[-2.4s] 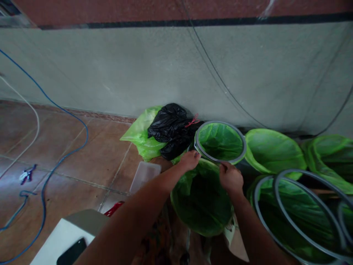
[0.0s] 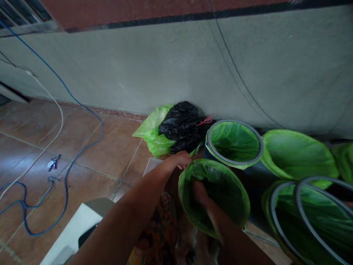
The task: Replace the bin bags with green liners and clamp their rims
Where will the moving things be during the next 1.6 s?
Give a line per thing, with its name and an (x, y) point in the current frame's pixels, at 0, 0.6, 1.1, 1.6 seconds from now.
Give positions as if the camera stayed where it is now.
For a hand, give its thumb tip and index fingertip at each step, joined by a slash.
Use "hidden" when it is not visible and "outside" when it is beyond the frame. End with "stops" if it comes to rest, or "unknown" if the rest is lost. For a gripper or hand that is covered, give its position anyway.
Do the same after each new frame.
left hand: (190, 165)/(190, 167) (196, 162)/(196, 163) (198, 166)/(196, 166) (198, 163)/(201, 164)

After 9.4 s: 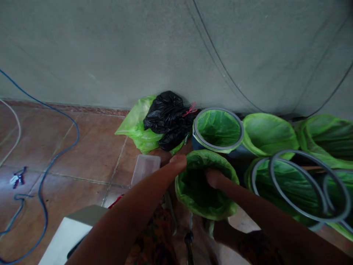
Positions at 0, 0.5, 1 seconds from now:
grey bin rim ring: (310, 185) (310, 185) (328, 193)
left hand: (188, 164)/(186, 165) (186, 164)/(179, 157) (186, 195)/(183, 189)

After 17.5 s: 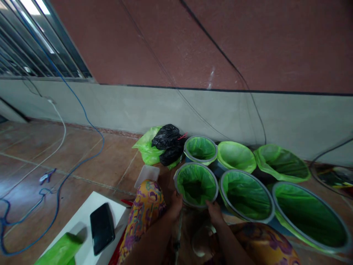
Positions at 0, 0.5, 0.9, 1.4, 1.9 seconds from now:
small blue bin: (196, 187) (195, 187) (194, 188) (185, 197) (190, 196)
green bin liner: (196, 184) (194, 183) (193, 182) (182, 178) (182, 172)
grey bin rim ring: (196, 184) (194, 183) (193, 183) (182, 178) (181, 172)

